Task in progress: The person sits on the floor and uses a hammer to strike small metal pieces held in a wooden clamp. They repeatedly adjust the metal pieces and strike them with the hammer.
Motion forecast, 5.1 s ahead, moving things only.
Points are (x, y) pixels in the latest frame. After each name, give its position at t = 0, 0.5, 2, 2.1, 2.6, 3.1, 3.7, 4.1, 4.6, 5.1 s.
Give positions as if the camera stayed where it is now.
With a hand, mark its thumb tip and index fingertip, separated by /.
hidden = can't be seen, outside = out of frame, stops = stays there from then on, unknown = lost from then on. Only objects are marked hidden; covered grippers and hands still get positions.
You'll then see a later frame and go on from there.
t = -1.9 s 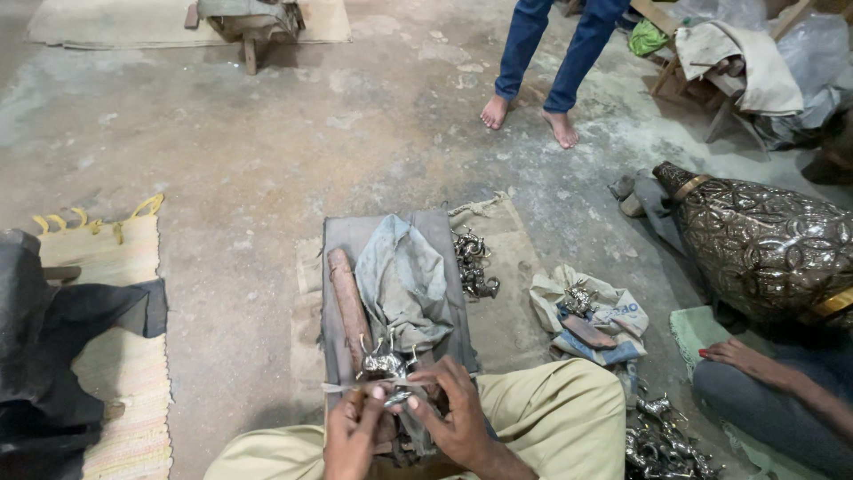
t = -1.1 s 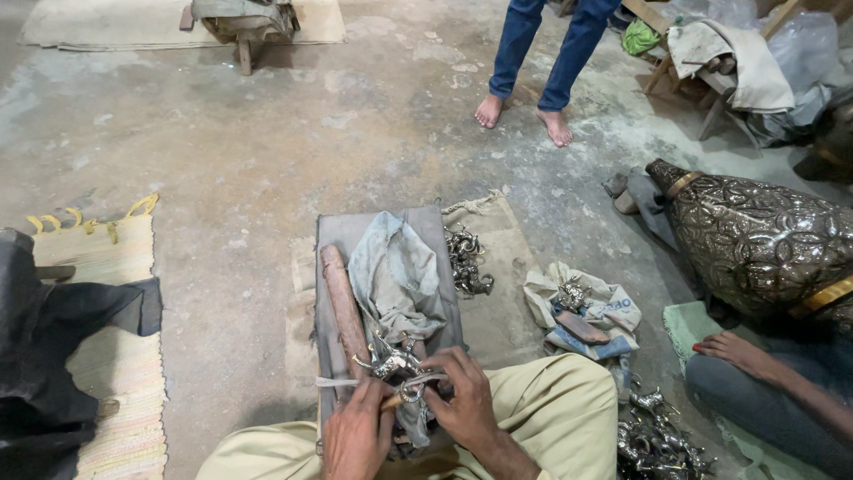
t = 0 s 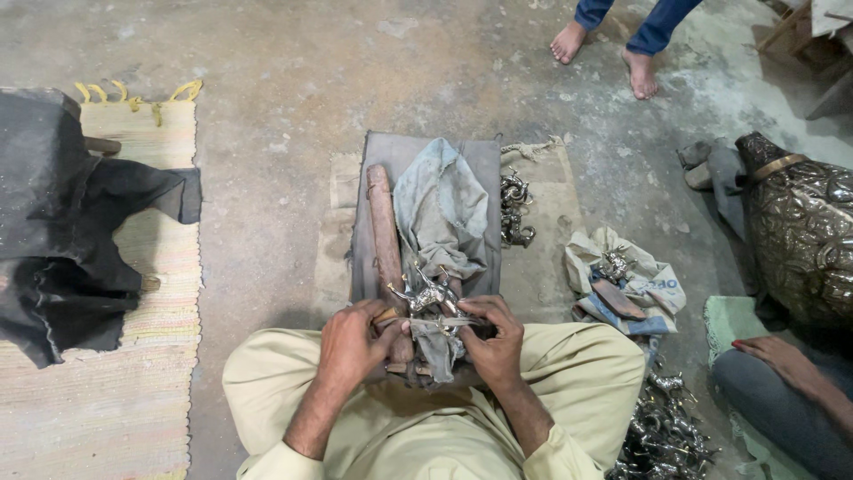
small brown chisel punch: (386, 316) (374, 292) hidden hidden hidden hidden (338, 283) (288, 270) (383, 268) (416, 274)
thin grey holding strap: (444, 321) (450, 319) (436, 322) (436, 323) (444, 322) (442, 324) (445, 323) (448, 322) (458, 336) (458, 336)
left hand: (404, 324)/(391, 308) (392, 305)/(378, 292) (379, 296)/(383, 278) (362, 290)/(366, 277) (384, 286)/(391, 276) (387, 279)/(393, 266) (357, 279)/(356, 268) (306, 280)/(303, 270) (399, 292)/(395, 268) (432, 287)/(417, 272)
right hand: (463, 326)/(464, 303) (470, 325)/(467, 303) (452, 334)/(457, 304) (452, 335)/(457, 305) (452, 334)/(457, 308) (451, 336)/(454, 310) (451, 335)/(459, 308) (472, 333)/(475, 306) (493, 382)/(497, 346) (544, 348)/(537, 345)

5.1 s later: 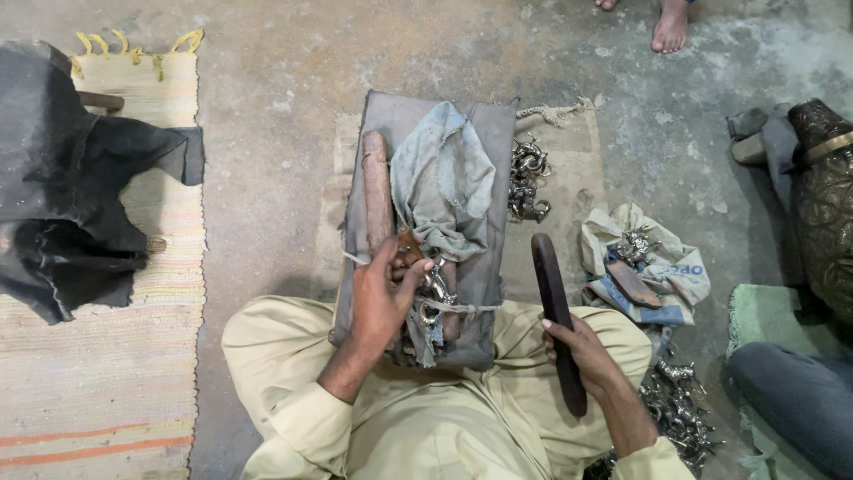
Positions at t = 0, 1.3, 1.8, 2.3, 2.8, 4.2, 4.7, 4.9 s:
dark wooden mallet stick: (558, 324) (473, 220) (513, 200) (498, 191) (486, 178) (505, 207) (509, 208) (513, 209)
small brown chisel punch: (411, 248) (398, 269) (395, 271) (395, 263) (391, 262) (398, 276) (405, 281) (406, 280)
shiny metal animal figurine: (433, 281) (423, 295) stops
left hand: (427, 262)/(413, 246) (416, 274)/(397, 257) (412, 272)/(395, 260) (408, 274)/(391, 253) (405, 276)/(389, 251) (410, 290)/(398, 270) (411, 292)/(401, 272) (405, 295)/(405, 271)
right hand: (545, 326)/(540, 322) (485, 237)/(477, 206) (500, 213)/(481, 195) (494, 204)/(482, 181) (495, 204)/(484, 173) (516, 226)/(506, 194) (535, 236)/(516, 211) (533, 239)/(523, 209)

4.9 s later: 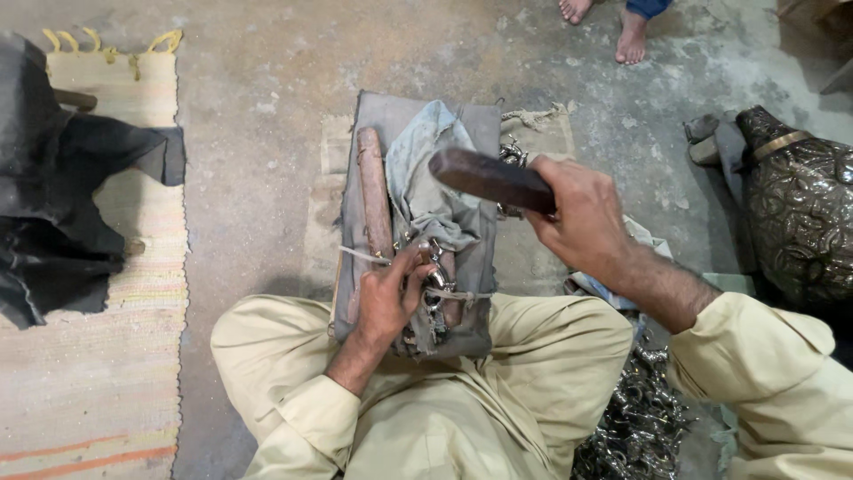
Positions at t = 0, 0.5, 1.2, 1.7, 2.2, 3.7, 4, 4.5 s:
dark wooden mallet stick: (517, 185) (542, 211) (557, 224) (521, 234) (515, 206) (536, 194) (551, 217) (552, 239)
small brown chisel punch: (421, 253) (428, 259) (423, 269) (394, 229) (436, 229) (442, 228) (441, 230) (409, 214)
left hand: (420, 268)/(421, 245) (428, 269)/(424, 248) (419, 274)/(427, 257) (408, 243)/(399, 224) (438, 246)/(434, 214) (438, 245)/(441, 214) (436, 247)/(440, 219) (415, 230)/(417, 203)
right hand: (533, 210)/(525, 184) (542, 216)/(532, 196) (552, 227)/(540, 208) (520, 260)/(528, 243) (507, 226)/(526, 213) (539, 213)/(546, 191) (543, 224)/(544, 197) (540, 249)/(536, 224)

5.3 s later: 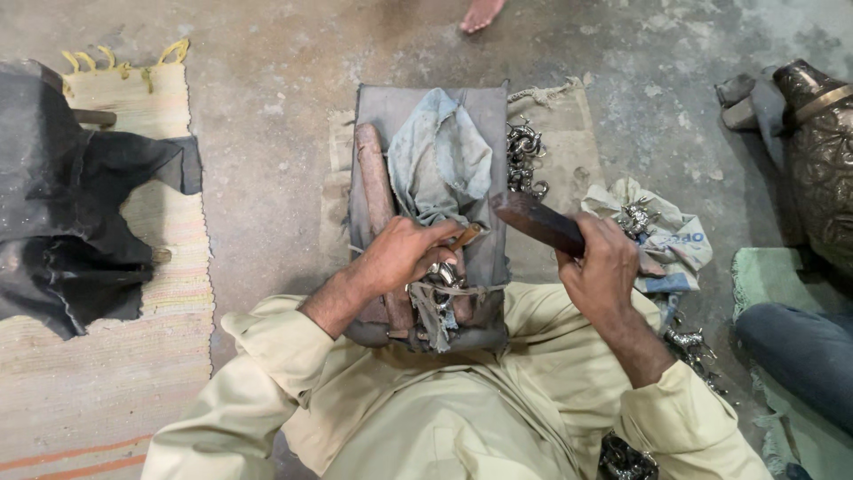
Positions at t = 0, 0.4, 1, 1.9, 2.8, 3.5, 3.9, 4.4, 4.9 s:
dark wooden mallet stick: (560, 232) (568, 237) (589, 208) (575, 246) (568, 243) (573, 231) (562, 246) (572, 256) (540, 203)
small brown chisel punch: (464, 239) (463, 238) (470, 234) (441, 236) (448, 257) (450, 255) (446, 252) (416, 238) (440, 243)
left hand: (454, 258)/(458, 231) (458, 255)/(461, 230) (457, 252)/(466, 228) (434, 252)/(445, 224) (421, 269)/(444, 244) (415, 268)/(447, 244) (427, 269)/(442, 242) (423, 253)/(417, 229) (448, 257)/(436, 230)
right hand: (564, 246)/(567, 221) (557, 243)/(564, 222) (562, 243)/(574, 223) (566, 251)/(564, 228) (568, 252)/(564, 221) (559, 246)/(569, 216) (563, 257)/(566, 229) (566, 267)/(555, 236) (541, 223)/(552, 201)

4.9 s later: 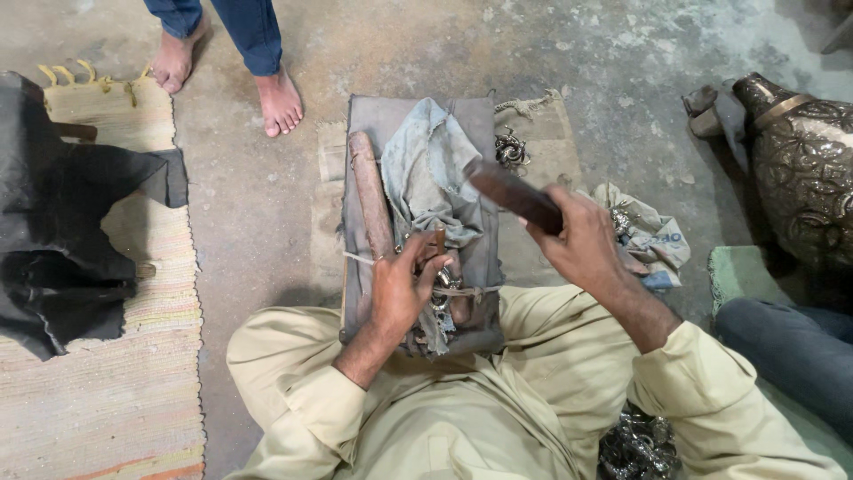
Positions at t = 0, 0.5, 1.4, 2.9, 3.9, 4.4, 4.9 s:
dark wooden mallet stick: (530, 205) (557, 207) (565, 211) (533, 208) (546, 187) (567, 204) (567, 195)
right hand: (533, 224)/(541, 204) (555, 220)/(539, 193) (563, 221)/(556, 196) (521, 221)/(522, 193) (557, 209)/(546, 187) (565, 209)/(553, 188) (559, 202)/(547, 180)

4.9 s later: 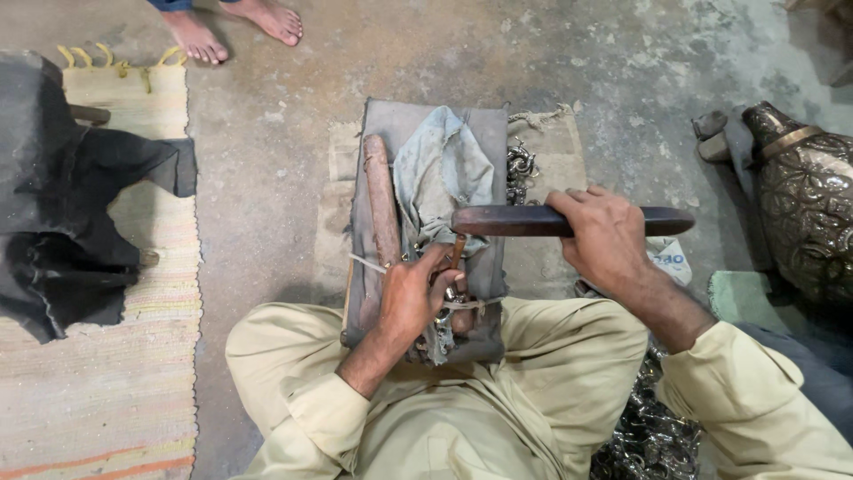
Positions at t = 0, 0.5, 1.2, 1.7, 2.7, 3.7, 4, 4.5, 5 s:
dark wooden mallet stick: (573, 221) (537, 241) (586, 256) (591, 258) (554, 266) (577, 206) (566, 196) (567, 193) (585, 207)
small brown chisel punch: (457, 252) (399, 244) (466, 282) (468, 272) (434, 263) (460, 257) stops
left hand: (458, 272)/(449, 248) (415, 259)/(402, 247) (469, 287)/(471, 267) (465, 287)/(464, 267) (451, 279)/(436, 262) (470, 270)/(453, 256) (464, 270)/(452, 246) (464, 269)/(458, 243) (471, 271)/(461, 251)
right hand: (565, 227)/(555, 205) (537, 267)/(543, 253) (587, 267)/(578, 239) (592, 266)/(592, 244) (551, 300)/(559, 280) (567, 214)/(547, 194) (560, 211)/(551, 188) (575, 211)/(562, 191) (580, 217)/(566, 193)

